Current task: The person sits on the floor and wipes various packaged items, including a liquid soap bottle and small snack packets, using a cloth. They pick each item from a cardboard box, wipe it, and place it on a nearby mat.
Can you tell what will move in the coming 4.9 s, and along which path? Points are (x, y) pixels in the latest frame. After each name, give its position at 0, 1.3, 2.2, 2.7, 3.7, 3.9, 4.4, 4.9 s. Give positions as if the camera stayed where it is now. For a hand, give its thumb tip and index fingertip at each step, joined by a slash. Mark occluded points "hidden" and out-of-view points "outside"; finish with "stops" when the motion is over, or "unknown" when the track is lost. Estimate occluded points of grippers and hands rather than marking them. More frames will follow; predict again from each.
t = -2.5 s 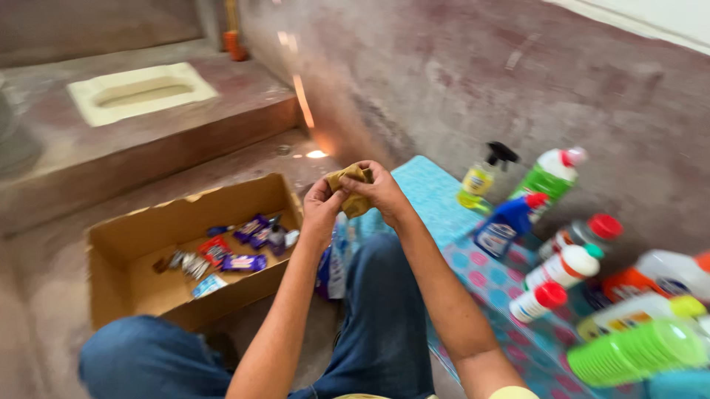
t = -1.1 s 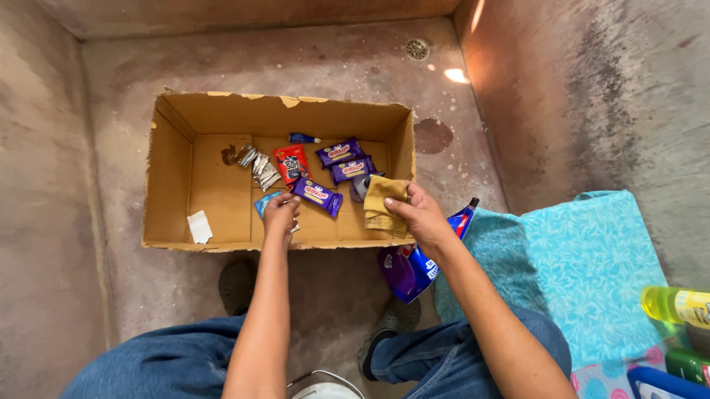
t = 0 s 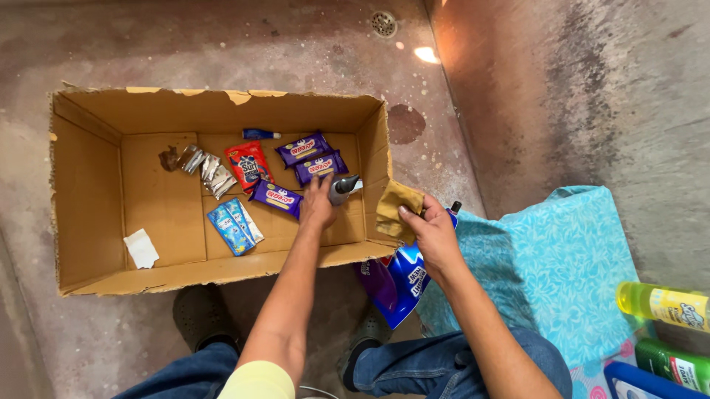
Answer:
yellow-brown cloth: (397, 211) (406, 203) (435, 308) (397, 356) (468, 243) (462, 368) (534, 337) outside
purple liquid soap pump bottle: (338, 191) (318, 185) (277, 309) (261, 304) (342, 295) (390, 320) (458, 327) (447, 321)
small crumpled paper scrap: (356, 185) hidden (327, 240) (327, 281) (387, 394) (387, 394) hidden hidden
left hand: (334, 207)/(330, 172) (329, 201)/(313, 181) (234, 278)/(273, 224) (214, 282)/(257, 228) (266, 271)/(347, 232) (336, 278)/(408, 258) (432, 289)/(466, 258) (410, 294)/(462, 290)
right hand: (399, 209)/(396, 192) (413, 199)/(412, 184) (398, 330)/(402, 297) (352, 347)/(367, 328) (468, 250)/(474, 217) (477, 367)/(483, 356) (538, 350)/(559, 334) outside

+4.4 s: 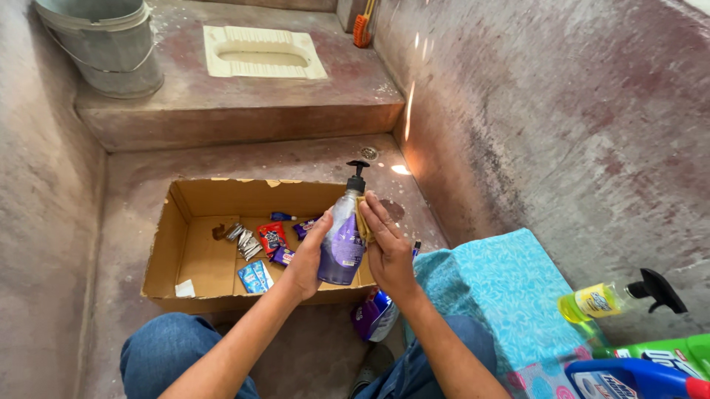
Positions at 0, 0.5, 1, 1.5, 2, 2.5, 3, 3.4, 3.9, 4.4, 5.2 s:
yellow-brown cloth: (362, 219) (335, 242) (332, 260) (331, 249) (335, 247) (329, 247) (337, 239) (348, 228) (354, 224) (344, 241) (349, 222)
purple liquid soap pump bottle: (344, 236) (331, 221) (336, 233) (326, 227) (332, 235) (333, 229) (333, 233) (335, 237) (340, 240) (325, 231) (331, 231)
left hand: (326, 212)/(348, 209) (312, 206)/(343, 218) (321, 213)/(340, 220) (311, 206)/(343, 219) (320, 213)/(339, 216) (314, 214)/(334, 215) (320, 217)/(336, 211) (316, 216)/(338, 212) (319, 215)/(342, 218) (298, 209)/(340, 227) (350, 252)/(324, 218)
right hand: (376, 237)/(360, 206) (341, 267)/(326, 252) (354, 258)/(340, 243) (339, 275)/(336, 246) (343, 258)/(332, 240) (346, 261)/(329, 243) (349, 254)/(332, 239) (357, 245)/(344, 224) (360, 237)/(351, 214) (349, 255)/(342, 240) (362, 235)/(353, 218)

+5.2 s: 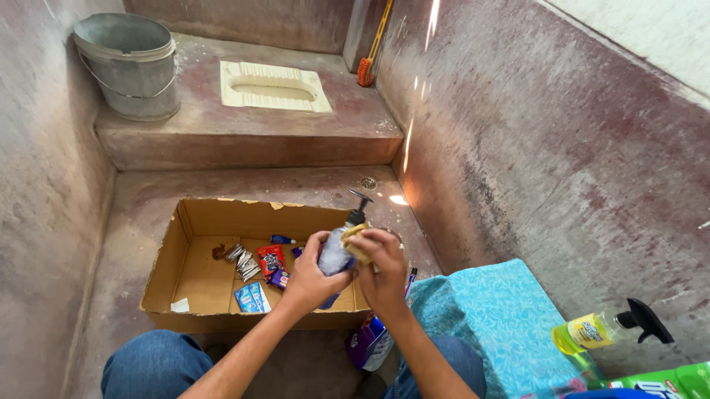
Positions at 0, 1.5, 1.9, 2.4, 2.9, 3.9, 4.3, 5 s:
yellow-brown cloth: (356, 242) (349, 253) (313, 272) (317, 262) (319, 243) (323, 251) (312, 271) (310, 283)
purple liquid soap pump bottle: (337, 250) (320, 242) (296, 230) (290, 229) (296, 230) (306, 242) (311, 235) (319, 235)
left hand: (355, 271)/(332, 238) (303, 229)/(324, 229) (303, 221)/(296, 222) (285, 219)/(288, 218) (293, 223)/(293, 219) (295, 219)/(310, 219) (282, 216)/(326, 226) (286, 221)/(322, 223)
right hand: (367, 255)/(360, 238) (345, 256)/(345, 243) (321, 287)/(309, 270) (325, 284)/(322, 267) (318, 276)/(312, 246) (325, 273)/(327, 239) (326, 290)/(312, 258) (305, 295)/(304, 257)

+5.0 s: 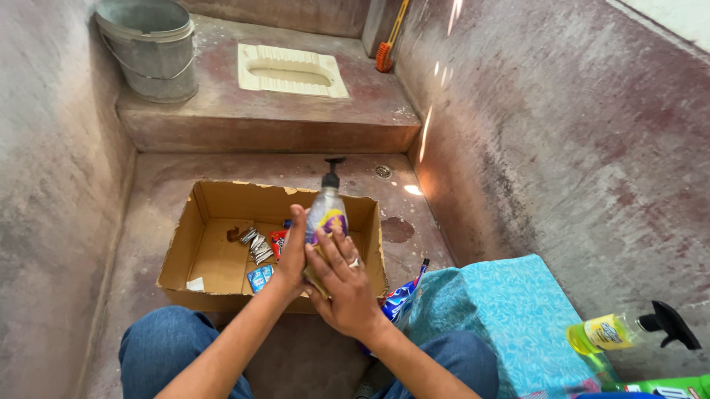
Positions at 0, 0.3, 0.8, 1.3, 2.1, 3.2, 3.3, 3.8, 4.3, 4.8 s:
yellow-brown cloth: (315, 273) (335, 251) (384, 233) (378, 235) (320, 235) (343, 248) (338, 247) (351, 246) (344, 253) (379, 223)
purple liquid soap pump bottle: (325, 224) (321, 228) (347, 258) (344, 254) (299, 213) (306, 223) (304, 224) (316, 231) (316, 230) (327, 246)
left hand: (291, 210)/(328, 212) (309, 213)/(325, 212) (345, 240)/(349, 240) (356, 250)/(346, 245) (293, 202)/(294, 198) (289, 208)/(297, 200) (310, 210)/(298, 204) (325, 226)/(319, 210) (330, 225)/(306, 200) (306, 212)/(328, 212)
right hand: (310, 284)/(309, 246) (336, 264)/(340, 227) (382, 224)/(354, 220) (374, 230)/(356, 224) (314, 267)/(306, 239) (310, 263)/(335, 221) (314, 265)/(341, 220) (320, 279)/(331, 232) (310, 276)/(333, 236) (379, 226)/(377, 206)

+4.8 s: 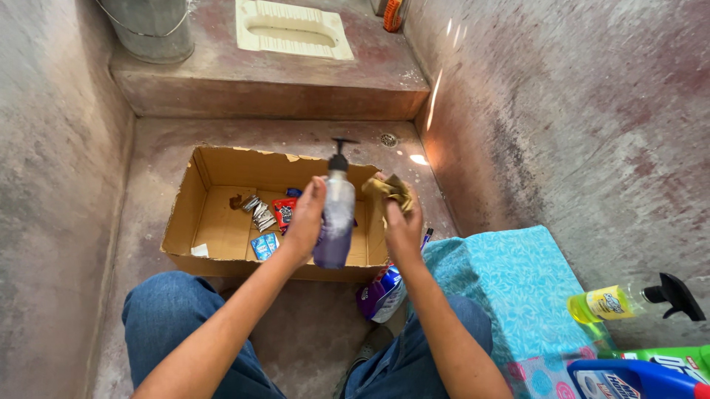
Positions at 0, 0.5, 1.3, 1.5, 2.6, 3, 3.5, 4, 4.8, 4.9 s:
yellow-brown cloth: (388, 193) (330, 236) (331, 244) (351, 209) (334, 257) (340, 223) (358, 237) (366, 221) (362, 205) (360, 205)
purple liquid soap pump bottle: (335, 215) (328, 202) (322, 214) (333, 224) (308, 196) (329, 223) (312, 202) (331, 196) (329, 206) (328, 206)
left hand: (314, 179)/(336, 181) (300, 173)/(325, 184) (308, 179)/(336, 194) (323, 187)/(345, 190) (281, 160)/(314, 167) (322, 185)/(347, 190) (288, 165)/(319, 172) (304, 176)/(323, 171) (315, 179)/(332, 188) (312, 177)/(331, 187)
right hand: (388, 196)/(387, 176) (329, 255)/(322, 235) (330, 261)/(330, 241) (345, 225)/(344, 203) (331, 263)/(335, 246) (345, 239)/(336, 215) (359, 236)/(359, 216) (339, 231)/(357, 208) (364, 216)/(362, 188) (357, 217)/(360, 194)

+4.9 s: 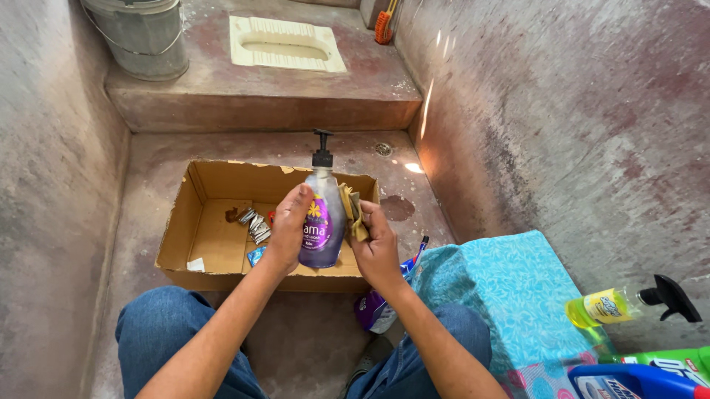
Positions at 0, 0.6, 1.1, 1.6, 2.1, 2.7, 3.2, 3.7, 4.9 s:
yellow-brown cloth: (353, 213) (371, 214) (376, 211) (391, 221) (386, 221) (389, 221) (374, 240) (389, 254) (527, 338)
purple liquid soap pump bottle: (321, 215) (311, 205) (344, 245) (341, 259) (341, 265) (339, 252) (339, 218) (365, 232) (536, 312)
left hand: (305, 186)/(324, 196) (319, 192)/(297, 178) (361, 235)/(346, 216) (357, 248)/(356, 230) (350, 248)/(360, 238) (354, 234)/(350, 224) (341, 200)/(340, 190) (367, 213)/(370, 201) (513, 318)/(514, 294)
right hand: (350, 225)/(353, 202) (381, 220)/(374, 202) (370, 224)/(378, 207) (383, 223)/(385, 205) (386, 228)/(376, 204) (372, 218)/(372, 200) (352, 249)/(359, 225) (360, 263)/(363, 238) (520, 322)/(553, 326)

